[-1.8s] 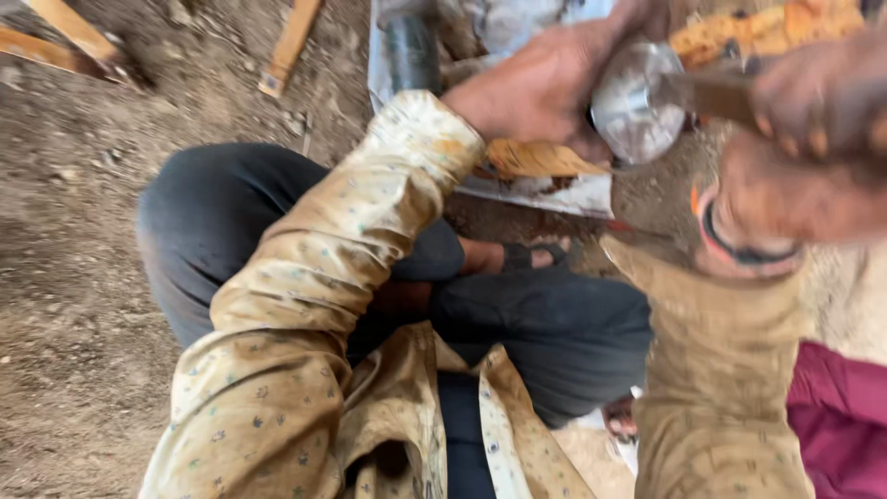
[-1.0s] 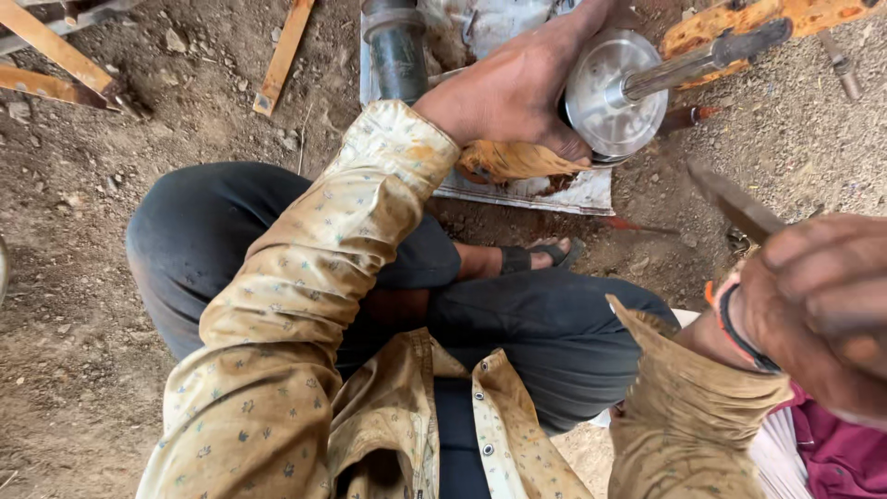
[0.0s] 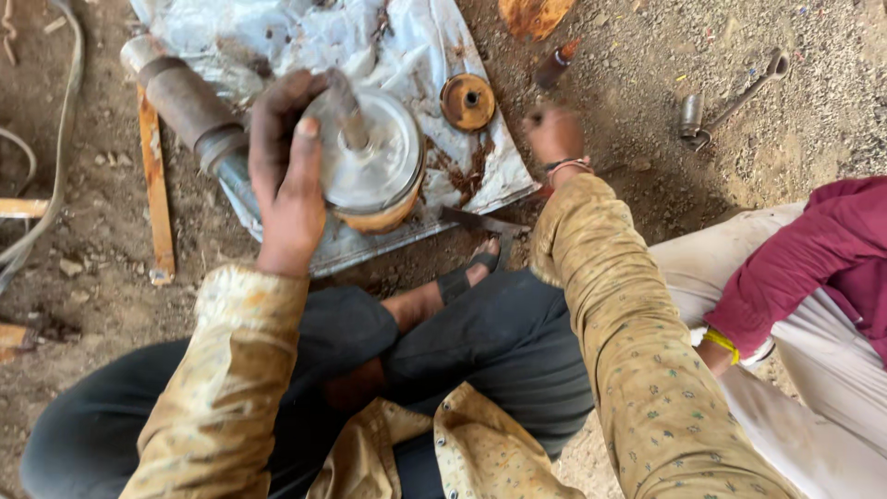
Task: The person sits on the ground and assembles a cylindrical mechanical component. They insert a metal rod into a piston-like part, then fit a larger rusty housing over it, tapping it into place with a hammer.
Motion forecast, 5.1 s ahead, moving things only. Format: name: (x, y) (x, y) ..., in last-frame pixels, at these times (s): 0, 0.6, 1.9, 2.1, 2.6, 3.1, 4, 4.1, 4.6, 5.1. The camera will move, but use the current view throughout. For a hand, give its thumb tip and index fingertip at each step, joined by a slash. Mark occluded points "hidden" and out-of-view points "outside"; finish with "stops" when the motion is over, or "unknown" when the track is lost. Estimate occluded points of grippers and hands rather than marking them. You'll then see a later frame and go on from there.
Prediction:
small brown bottle with orange nozzle: (553, 65) (568, 49) (450, 78) (447, 95) (459, 115) (469, 110) (455, 63) (457, 62) (487, 52) (571, 99)
left hand: (311, 119)/(303, 82) (314, 129)/(311, 100) (324, 117)/(322, 79) (324, 117)/(322, 80) (318, 115)/(321, 79) (322, 114)/(322, 79) (319, 114)/(324, 81) (318, 115)/(322, 80) (318, 117)/(324, 81) (304, 121)/(310, 97)
right hand: (511, 111)/(525, 106) (538, 36)/(574, 17) (481, 85)/(442, 59) (482, 99)/(442, 73) (490, 127)/(447, 97) (493, 125)/(457, 91) (466, 79)/(443, 42) (470, 77)/(447, 43) (477, 81)/(485, 27) (551, 95)/(572, 76)

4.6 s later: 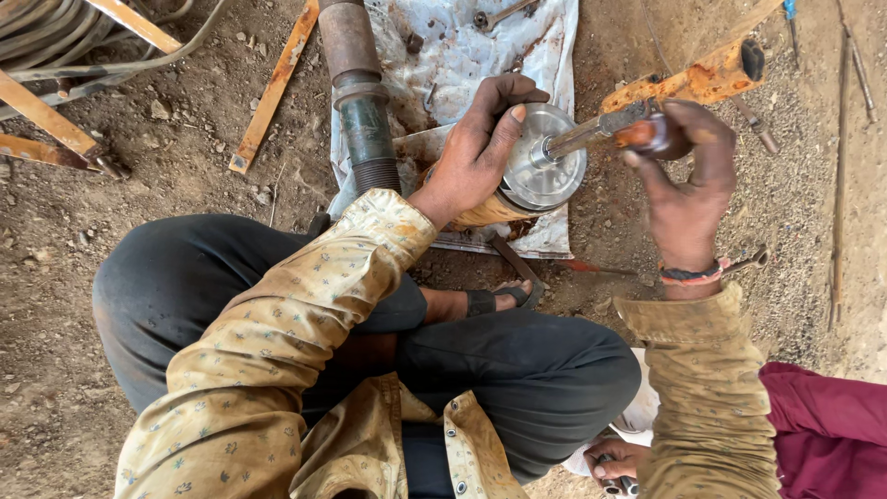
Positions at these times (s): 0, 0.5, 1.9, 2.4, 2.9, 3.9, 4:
rusty orange pump assembly with steel impeller and shaft: (532, 164) (533, 162) (528, 158) (512, 140) (517, 129) (502, 152) (502, 153)
small brown bottle with orange nozzle: (657, 136) (639, 202) hidden hidden hidden hidden hidden
left hand: (520, 113)/(531, 90) (509, 110)/(514, 95) (505, 109)/(503, 80) (498, 90)/(507, 53) (548, 61)/(543, 46) (538, 99)/(530, 94) (538, 99)/(530, 94)
right hand: (630, 152)/(666, 119) (626, 191)/(646, 186) (641, 186)/(681, 202) (662, 249)/(656, 249) (458, 319)/(460, 310) (376, 364)/(374, 344) (376, 365)/(373, 345)

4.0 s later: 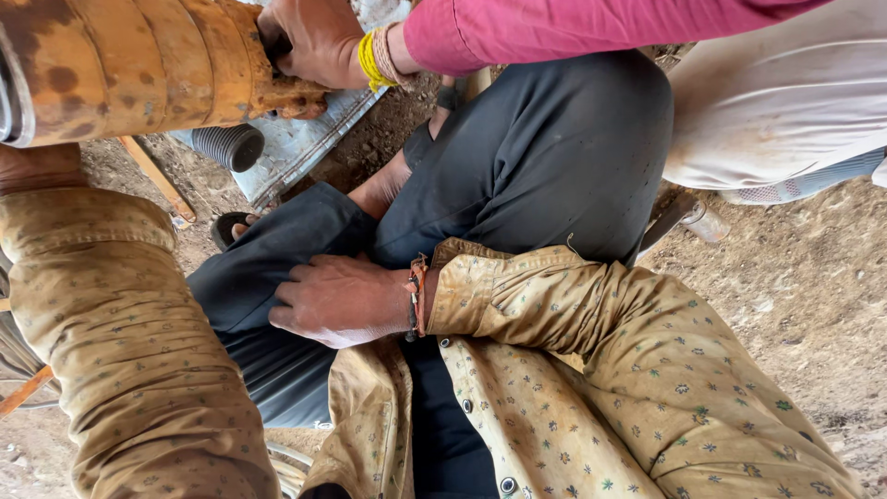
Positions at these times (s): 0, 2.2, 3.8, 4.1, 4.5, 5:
rusty orange pump assembly with steel impeller and shaft: (97, 69) hidden hidden hidden hidden (194, 15)

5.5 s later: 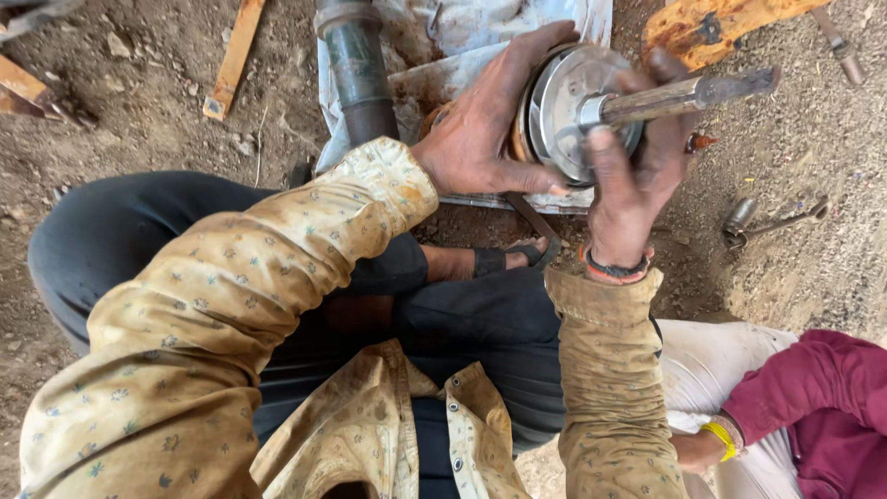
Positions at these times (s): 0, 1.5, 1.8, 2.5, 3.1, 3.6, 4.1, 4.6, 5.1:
rusty orange pump assembly with steel impeller and shaft: (571, 119) (569, 135) (565, 136) (566, 140) (551, 116) (546, 110) (542, 108) (548, 107) (555, 109)
left hand: (557, 193)/(550, 36) (559, 218)/(546, 47) (559, 217)/(546, 55) (560, 218)/(560, 83) (530, 195)/(524, 31) (527, 193)/(511, 36) (525, 194)/(506, 34) (526, 193)/(514, 28) (531, 192)/(524, 29)
right hand: (607, 137)/(630, 87) (662, 132)/(654, 101) (609, 44)/(593, 49) (462, 43)/(444, 1) (558, 142)/(572, 116) (672, 133)/(657, 150) (679, 135)/(679, 149) (669, 140)/(700, 125) (659, 135)/(694, 119)

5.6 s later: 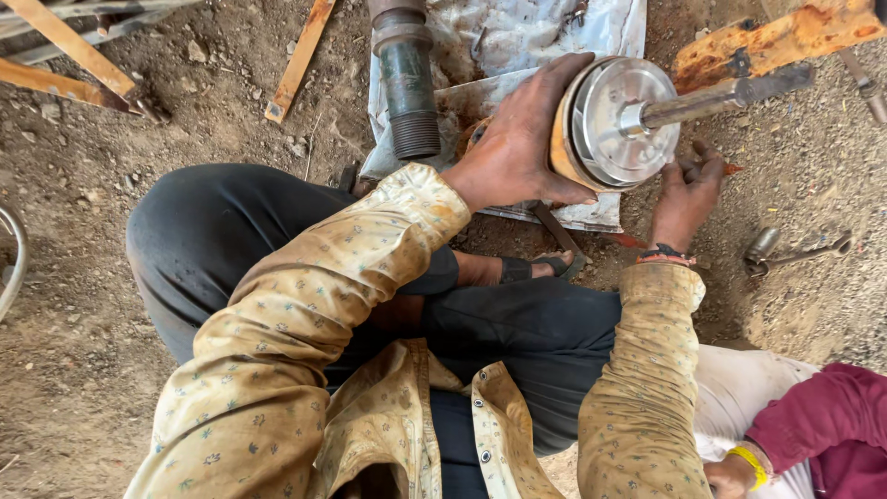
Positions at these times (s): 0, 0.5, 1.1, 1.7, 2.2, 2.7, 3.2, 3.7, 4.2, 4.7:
rusty orange pump assembly with steel impeller and shaft: (610, 128) (607, 128) (535, 95) (600, 140) (596, 122) (602, 121) (601, 120) (601, 119) (599, 129) (597, 135)
round rusty orange pump bowl housing: hidden hidden outside (666, 26) (622, 200) (627, 203) (622, 211) (618, 207) (694, 40) (632, 18)
left hand: (587, 197)/(583, 52) (579, 203)/(580, 54) (584, 125)/(594, 84) (578, 217)/(580, 65) (582, 193)/(564, 50) (583, 195)/(571, 51) (581, 195)/(572, 49) (578, 200)/(571, 51) (579, 206)/(571, 49) (575, 215)/(569, 60)
right hand: (668, 155)/(699, 137) (649, 145)/(668, 133) outside (701, 35)/(684, 28) (660, 177)/(640, 181) (668, 176)/(650, 194) (649, 202)/(650, 204) (586, 236)/(633, 171) (636, 62)/outside (581, 35)/outside

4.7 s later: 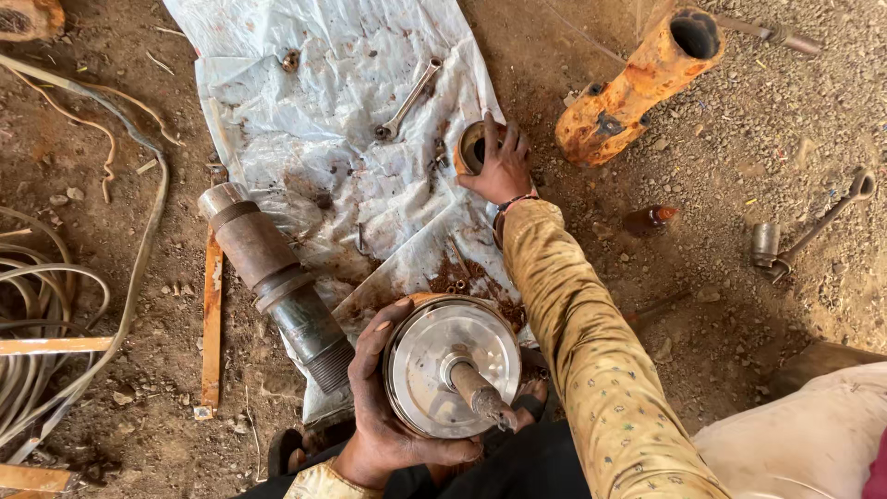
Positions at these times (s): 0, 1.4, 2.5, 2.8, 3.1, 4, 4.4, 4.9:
round rusty orange pump bowl housing: (481, 150) outside (540, 177) (487, 164) (486, 162) (503, 159) (534, 123) (540, 158)
left hand: (471, 456)/(382, 323) (455, 424)/(377, 292) (467, 442)/(376, 309) (467, 458)/(378, 322) (477, 453)/(380, 324) (468, 454)/(381, 323) (469, 452)/(384, 320) (463, 440)/(379, 311)
right hand: (449, 179)/(486, 93) outside (502, 203)/(567, 115) (465, 188)/(480, 113) (463, 196)/(486, 128) (505, 138)/(528, 134) (537, 131)/(547, 107) (575, 155)/(551, 135)

